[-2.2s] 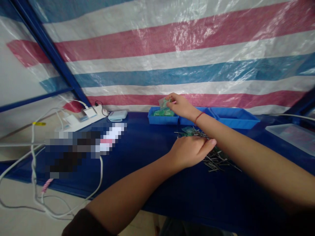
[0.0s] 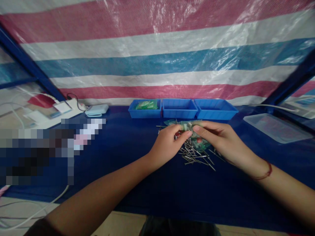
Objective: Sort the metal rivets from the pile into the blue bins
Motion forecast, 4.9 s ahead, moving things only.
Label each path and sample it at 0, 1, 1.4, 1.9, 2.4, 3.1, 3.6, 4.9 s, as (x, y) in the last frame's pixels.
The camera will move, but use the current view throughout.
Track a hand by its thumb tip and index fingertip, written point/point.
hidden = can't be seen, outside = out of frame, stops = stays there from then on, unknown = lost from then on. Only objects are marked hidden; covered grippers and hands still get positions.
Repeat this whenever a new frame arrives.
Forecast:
small green plastic packet: (188, 127) (189, 125) (195, 134) (187, 122) (149, 92) (145, 104) hidden hidden
small green plastic packet: (201, 144) (201, 144) (201, 144) (201, 144) (201, 144) (201, 144) (201, 144) (193, 129)
left hand: (190, 133)/(188, 136) (192, 128)/(192, 129) (191, 134)/(194, 133) (189, 131)/(185, 112) (173, 125)/(175, 117) (171, 127)/(176, 126) (184, 135)/(186, 127) (193, 134)/(191, 133)
right hand: (192, 131)/(187, 129) (205, 131)/(196, 124) (203, 122)/(193, 124) (194, 129)/(191, 126) (158, 93)/(154, 88) (183, 110)/(178, 112) (208, 150)/(194, 141) (191, 141)/(192, 137)

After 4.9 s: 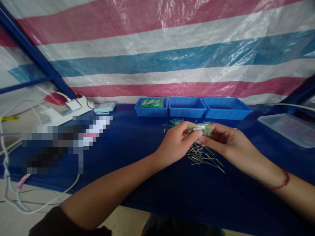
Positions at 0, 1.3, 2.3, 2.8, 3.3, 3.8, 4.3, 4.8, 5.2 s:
small green plastic packet: (202, 129) (203, 131) (150, 95) (160, 102) (163, 100) hidden hidden hidden hidden
small green plastic packet: (177, 121) (177, 121) (177, 121) (177, 121) (178, 118) (179, 115) (199, 125) (200, 127) (205, 131)
left hand: (201, 133)/(199, 132) (190, 134)/(209, 133) (149, 95)/(147, 94) (159, 101)/(158, 97) unknown
right hand: (199, 141)/(200, 137) (209, 131)/(215, 146) (206, 131)/(202, 141) (207, 132)/(204, 138) (206, 129)/(209, 138) (208, 131)/(210, 139) (206, 131)/(207, 137) (204, 136)/(207, 137) (216, 136)/(215, 135)

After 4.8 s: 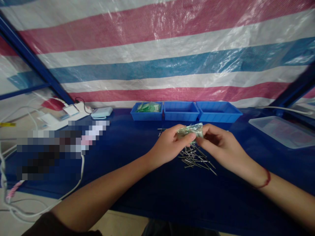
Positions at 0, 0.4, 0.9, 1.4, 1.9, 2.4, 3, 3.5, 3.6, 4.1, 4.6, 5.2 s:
small green plastic packet: (191, 130) (194, 134) (182, 126) (194, 138) (191, 127) (162, 114) (144, 106) (145, 107) hidden hidden hidden hidden
small green plastic packet: (172, 131) (172, 131) (172, 131) (172, 131) (172, 131) (172, 131) (172, 131) (172, 131) (172, 131) (170, 129) (180, 127) (186, 136)
left hand: (194, 133)/(192, 136) (180, 116)/(193, 136) (188, 125)/(187, 130) (190, 142)/(203, 129) (195, 134)/(192, 135) unknown
right hand: (194, 139)/(197, 140) (205, 140)/(202, 138) (204, 131)/(204, 141) (199, 131)/(202, 141) (199, 130)/(202, 142) (198, 133)/(194, 131) (199, 134)/(195, 131) (196, 134)/(193, 132) (196, 134)/(192, 132) (189, 143)/(186, 146) (190, 136)/(190, 134) (192, 136)/(194, 137)

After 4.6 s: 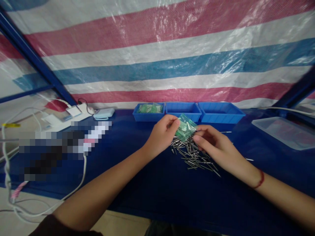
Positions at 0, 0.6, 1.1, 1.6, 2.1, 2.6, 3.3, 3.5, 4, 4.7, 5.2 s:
small green plastic packet: (185, 128) (193, 136) (192, 133) (190, 132) (198, 131) (191, 130) (151, 106) stops
pile of metal rivets: (193, 149) (193, 149) (193, 149) (193, 149) (193, 149) (193, 149) (193, 149) (193, 149) (201, 143) (190, 141) (189, 142)
left hand: (179, 121)/(179, 123) (195, 135)/(194, 136) (187, 119)/(199, 135) (192, 130)/(190, 132) (199, 137)/(193, 118) (192, 131)/(192, 134) (147, 103)/(146, 101) (169, 113)/(169, 106) (197, 149)/(193, 131) (197, 168)/(195, 128) (204, 176)/(196, 134)
right hand: (194, 137)/(193, 135) (195, 137)/(197, 138) (205, 141)/(198, 139) (205, 126)/(199, 141) (203, 131)/(205, 130) (201, 133)/(205, 123) (211, 122)/(213, 115) (219, 138)/(213, 125) (204, 159)/(199, 126) (189, 143)/(187, 131) (193, 144)/(187, 134)

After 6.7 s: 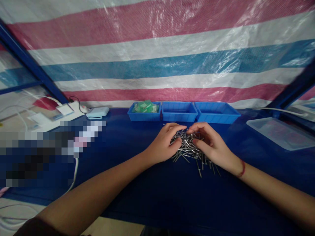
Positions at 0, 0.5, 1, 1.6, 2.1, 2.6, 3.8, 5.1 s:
single metal rivet: hidden hidden hidden hidden (172, 154) (192, 149) (192, 143) (193, 124)
left hand: (180, 139)/(188, 128) (174, 165)/(177, 134) (165, 131)/(167, 131) (173, 163)/(167, 159) (169, 156)/(166, 160) (188, 151)/(191, 151) (188, 144)/(191, 147) (177, 159)/(174, 161)
right hand: (194, 139)/(191, 132) (196, 138)/(193, 134) (199, 130)/(195, 131) (198, 131)/(195, 132) (198, 138)/(195, 138) (195, 154)/(193, 158) (199, 150)/(193, 141) (196, 125)/(194, 126)

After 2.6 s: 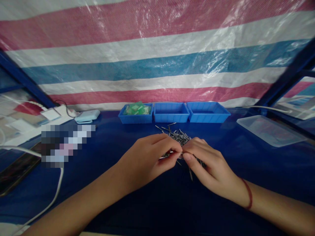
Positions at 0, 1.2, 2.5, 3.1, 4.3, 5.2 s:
single metal rivet: (181, 153) (181, 146) (183, 125) hidden hidden hidden
single metal rivet: hidden hidden (171, 162) (173, 135) (175, 133) (174, 138)
left hand: (176, 155)/(179, 155) (177, 148)/(180, 150) (168, 163)/(165, 165) (169, 143)/(174, 138) (172, 136)/(174, 135) (171, 140)/(171, 148)
right hand: (184, 157)/(181, 162) (187, 153)/(180, 145) (185, 126)/(184, 128) (179, 134)/(177, 136) (174, 137)/(172, 145) (180, 145)/(181, 148)

